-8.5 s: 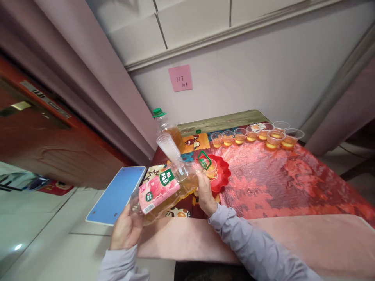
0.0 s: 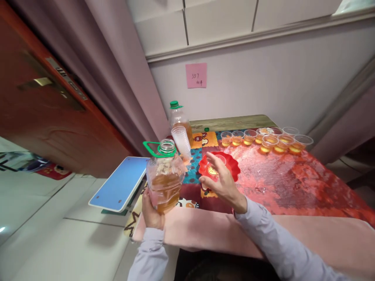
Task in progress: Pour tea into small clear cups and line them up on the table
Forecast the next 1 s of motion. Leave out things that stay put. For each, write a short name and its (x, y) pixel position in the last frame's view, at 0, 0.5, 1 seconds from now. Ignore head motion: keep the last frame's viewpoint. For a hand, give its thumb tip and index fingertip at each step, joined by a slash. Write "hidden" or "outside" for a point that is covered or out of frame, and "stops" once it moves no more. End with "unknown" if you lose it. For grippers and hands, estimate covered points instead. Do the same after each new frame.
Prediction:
large tea bottle with pink label and green handle: (165, 180) (176, 176) (180, 174)
left hand: (147, 191)/(157, 182) (148, 189)/(146, 183) unknown
right hand: (199, 176)/(206, 152) (193, 170)/(195, 153) (197, 170)/(201, 154)

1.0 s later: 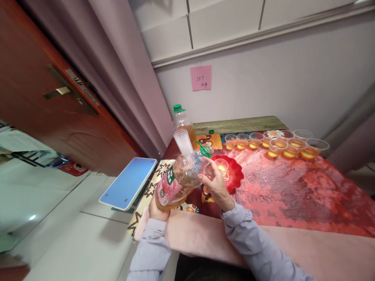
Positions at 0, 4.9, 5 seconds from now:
right hand: (197, 175)/(202, 159) (206, 171)/(202, 166) (206, 171)/(202, 166)

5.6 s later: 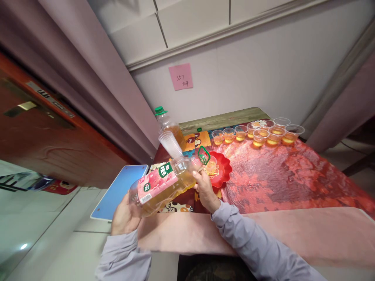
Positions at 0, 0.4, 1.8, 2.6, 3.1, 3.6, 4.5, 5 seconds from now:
large tea bottle with pink label and green handle: (165, 183) (165, 183) (169, 183) (160, 186) (161, 186) (158, 187) (157, 188) (155, 189)
small clear plastic cup: (211, 165) (211, 165) (211, 165) (211, 165) (210, 165) (208, 164) (245, 139) (244, 141)
left hand: (140, 190)/(140, 178) (139, 190)/(140, 178) (147, 192)/(155, 185) (144, 196)/(153, 184) (143, 196)/(154, 184) (142, 197)/(151, 183) (140, 197)/(148, 186) (140, 198)/(145, 186)
right hand: (193, 171)/(190, 166) (193, 171)/(190, 166) (175, 182)/(183, 162) (172, 180)/(178, 158) (206, 170)/(211, 154) (206, 170)/(209, 158) (239, 140)/(248, 134) (238, 140)/(248, 135)

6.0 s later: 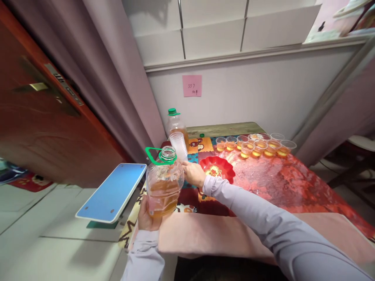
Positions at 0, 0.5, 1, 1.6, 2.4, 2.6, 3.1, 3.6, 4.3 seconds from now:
large tea bottle with pink label and green handle: (165, 184) (164, 184) (163, 184) (162, 185) (166, 183) (172, 183) (177, 181) (179, 182) (176, 184)
right hand: (180, 172)/(178, 173) (214, 163)/(213, 165) (218, 169)/(217, 172) (215, 170)/(214, 165) (174, 201)/(183, 160) (183, 189)/(188, 161) (197, 176)/(196, 158) (208, 165)/(197, 159) (208, 165)/(196, 162)

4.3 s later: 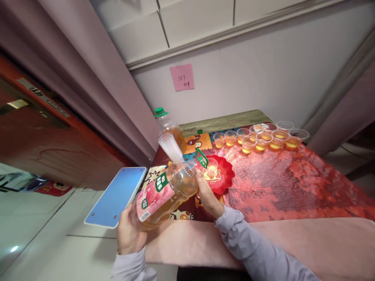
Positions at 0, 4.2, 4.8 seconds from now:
left hand: (134, 201)/(142, 192) (135, 192)/(144, 187) (134, 193)/(145, 188)

